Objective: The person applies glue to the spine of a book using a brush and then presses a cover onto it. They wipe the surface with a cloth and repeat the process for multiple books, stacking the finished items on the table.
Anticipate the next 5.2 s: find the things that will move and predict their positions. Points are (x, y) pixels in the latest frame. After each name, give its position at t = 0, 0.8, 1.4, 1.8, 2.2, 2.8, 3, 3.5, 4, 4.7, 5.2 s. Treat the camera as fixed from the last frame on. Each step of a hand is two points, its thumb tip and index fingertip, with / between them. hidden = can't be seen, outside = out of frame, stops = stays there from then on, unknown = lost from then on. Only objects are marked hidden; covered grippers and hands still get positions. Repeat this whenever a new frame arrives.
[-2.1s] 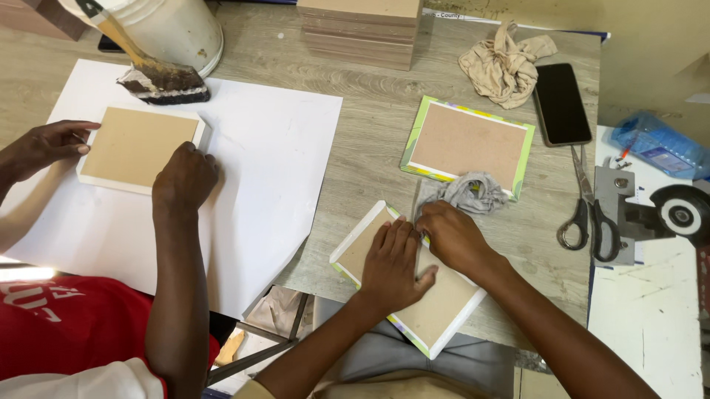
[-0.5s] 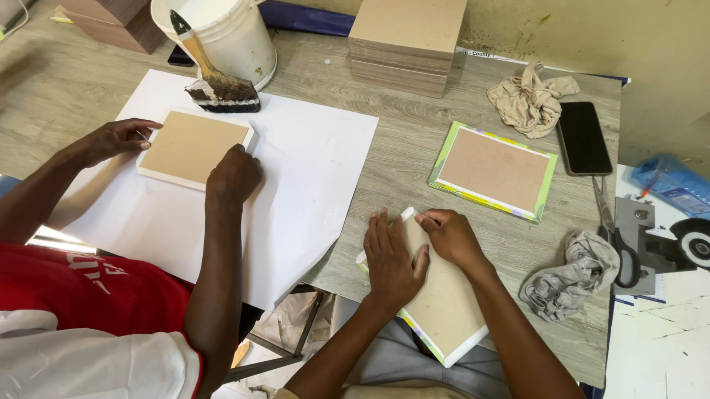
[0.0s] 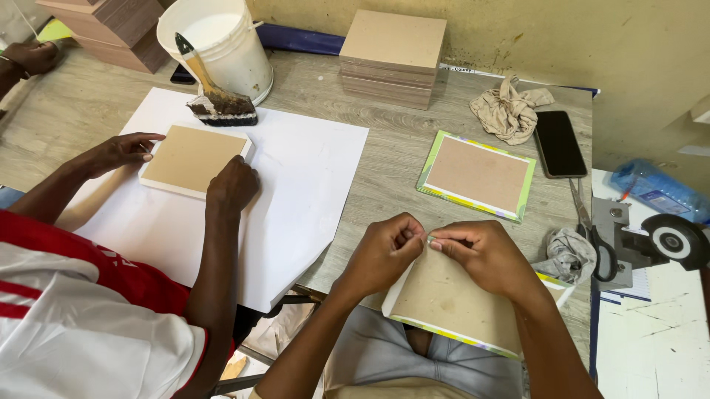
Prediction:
cardboard cover with green patterned paper: (466, 297) (488, 317) (451, 268) (467, 300) (407, 335) (393, 329) (388, 324) (414, 270) (404, 274) (418, 265) (416, 281)
left hand: (423, 239)/(421, 241) (460, 246)/(454, 258) (403, 251)/(417, 261) (466, 281)/(449, 281) (456, 286)/(452, 290) (421, 263)/(410, 278) (418, 258)/(404, 272) (369, 211)/(386, 216) (370, 208)/(379, 220) (407, 221)/(403, 202) (414, 232)/(421, 214)
right hand: (436, 240)/(421, 234) (468, 256)/(454, 259) (521, 220)/(514, 213) (471, 276)/(468, 269) (470, 282)/(471, 286) (433, 263)/(429, 264) (425, 255)/(428, 248) (504, 216)/(476, 221) (465, 231)/(452, 229) (462, 213)/(458, 209) (434, 246)/(439, 227)

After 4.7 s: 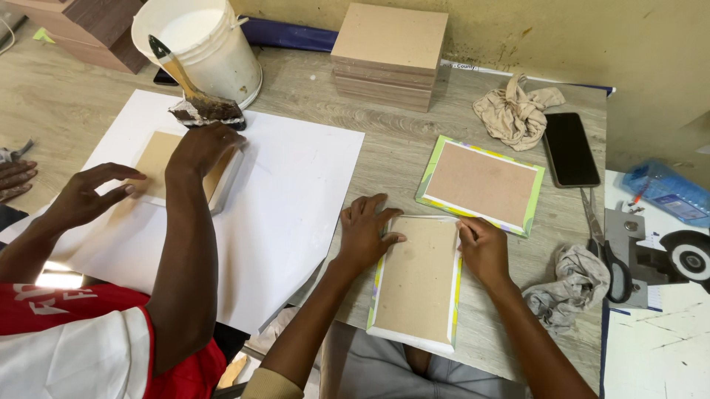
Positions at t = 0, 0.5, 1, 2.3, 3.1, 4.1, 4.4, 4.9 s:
cardboard cover with green patterned paper: (416, 282) (414, 300) (388, 303) (382, 307) (386, 305) (450, 388) outside outside
grey cloth: (568, 287) (568, 287) (568, 287) (502, 277) (587, 324) stops
left hand: (403, 236)/(399, 215) (411, 247)/(418, 228) (399, 269)/(423, 258) (388, 266)/(402, 269) (352, 335)/(347, 316) (413, 325)/(417, 341) (420, 341)/(421, 351) (440, 336)/(441, 338)
right hand: (462, 225)/(458, 219) (432, 261)/(438, 241) (458, 326)/(467, 296) (446, 297)/(448, 298) (469, 284)/(465, 280) (418, 328)/(429, 344) (420, 346)/(429, 358) (440, 337)/(438, 345)

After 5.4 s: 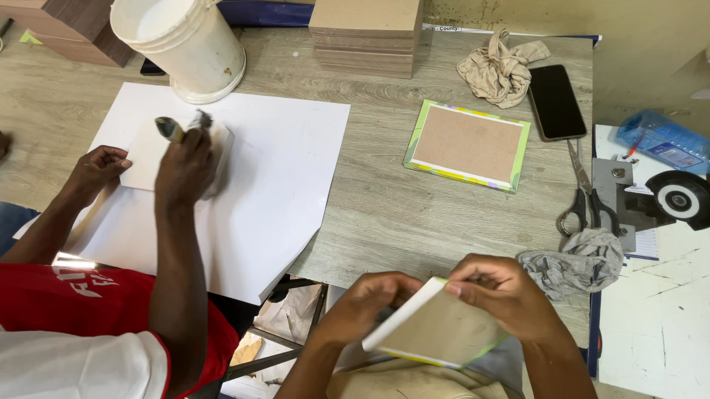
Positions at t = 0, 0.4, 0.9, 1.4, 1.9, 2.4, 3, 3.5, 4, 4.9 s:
cardboard cover with green patterned paper: (438, 327) (439, 301) (424, 313) (415, 332) (395, 346) (397, 348) (410, 303) (414, 326) (416, 257) (394, 275)
left hand: (395, 285)/(424, 293) (387, 302)/(406, 311) (372, 269)/(382, 286) (423, 293)/(422, 292) (416, 283)/(408, 304) (410, 286)/(406, 307) (358, 243)/(350, 265) (393, 284)/(397, 268) (408, 210)/(404, 180) (422, 250)/(435, 230)
right hand: (449, 288)/(449, 291) (500, 250)/(500, 248) (487, 258)/(476, 253) (436, 284)/(435, 286) (454, 292)/(426, 285) (431, 296)/(432, 297) (466, 260)/(459, 274) (460, 272)/(448, 269) (438, 231)/(454, 202) (527, 287)/(524, 256)

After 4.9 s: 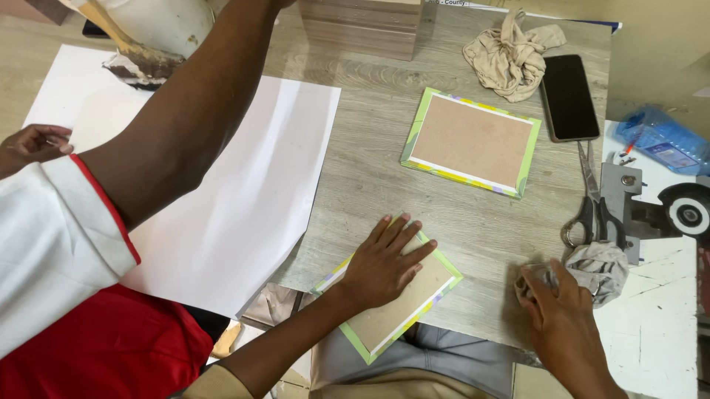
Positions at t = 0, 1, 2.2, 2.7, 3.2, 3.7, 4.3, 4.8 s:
cardboard cover with green patterned paper: (388, 294) (383, 294) (413, 326) (404, 250) (413, 249) (420, 244) (472, 140) (475, 184)
stack of green-wrapped covers: (472, 142) (472, 142) (472, 142) (472, 142) (472, 142) (472, 142) (475, 153) (478, 165)
grey cloth: (588, 274) (470, 211) (569, 298) stops
left hand: (420, 266)/(434, 244) (391, 250)/(406, 245) (390, 233)/(369, 266) (357, 247)/(366, 243) (409, 320)/(416, 338) (411, 336)/(421, 329) (407, 118)/(399, 121) (411, 187)/(420, 181)
right hand: (528, 304)/(527, 270) (414, 229)/(411, 235) (464, 281)/(467, 302) (476, 292)/(463, 312) (509, 279)/(471, 295) (491, 283)/(479, 270) (508, 193)/(537, 166) (509, 209)/(533, 178)

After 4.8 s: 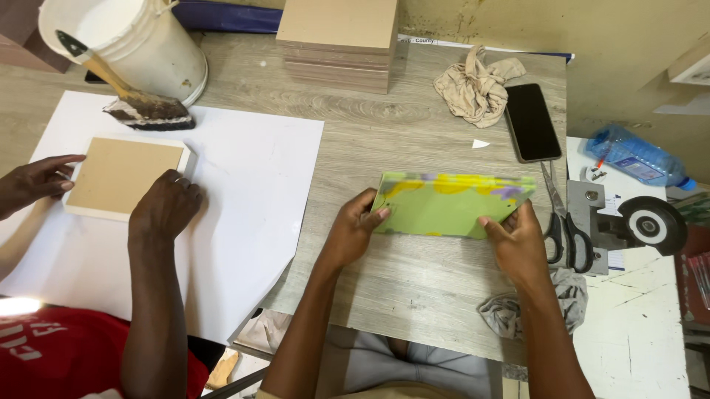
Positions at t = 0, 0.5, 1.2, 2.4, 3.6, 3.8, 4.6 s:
cardboard cover with green patterned paper: (449, 206) (405, 263) (392, 273) (423, 253) (423, 148) (423, 145) (415, 143)
stack of green-wrapped covers: (453, 188) (405, 257) (393, 264) (425, 242) (423, 152) (423, 150) (415, 148)
left hand: (390, 210)/(399, 205) (343, 271)/(344, 260) (340, 261)/(333, 255) (364, 259)/(346, 235) (405, 130)/(367, 121) (405, 128)/(369, 117) (365, 179)/(352, 157)
right hand: (483, 229)/(504, 199) (448, 266)/(452, 248) (439, 290)/(434, 259) (454, 263)/(465, 254) (447, 162)/(466, 171) (442, 140)/(466, 146) (454, 167)/(470, 151)

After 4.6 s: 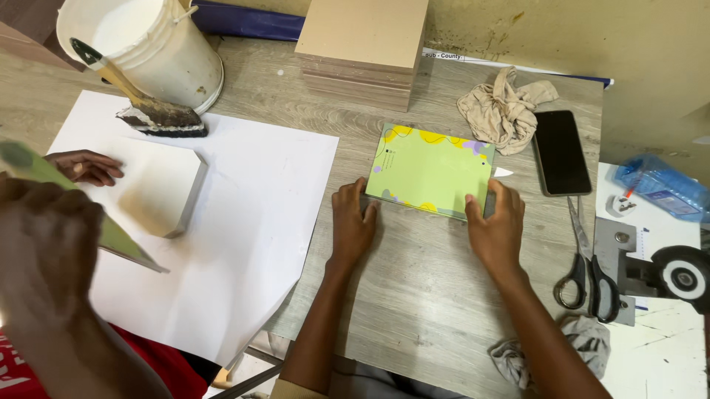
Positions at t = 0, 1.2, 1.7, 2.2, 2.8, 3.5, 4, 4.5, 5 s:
grey cloth: (560, 349) (560, 349) (560, 349) (560, 349) (560, 349) (560, 349) (560, 349) (455, 265) (453, 267)
cardboard cover with white paper flaps: (94, 216) (94, 216) (326, 224) outside (381, 354) (383, 317) (371, 346) (365, 345) (362, 336)
left hand: (376, 205)/(364, 180) (286, 242)/(299, 242) (321, 281)/(309, 275) (359, 370)/(332, 272) (351, 282)/(353, 266) (390, 280)/(404, 250) (384, 298)/(421, 286) (385, 294)/(402, 291) (379, 292)/(384, 276)
right hand: (471, 200)/(490, 184) (469, 326)/(460, 316) (380, 309)/(388, 263) (415, 351)/(418, 341) (431, 321)/(427, 288) (417, 279)/(425, 251) (407, 349)/(420, 314) (412, 279)/(409, 282) (424, 308)/(420, 313)

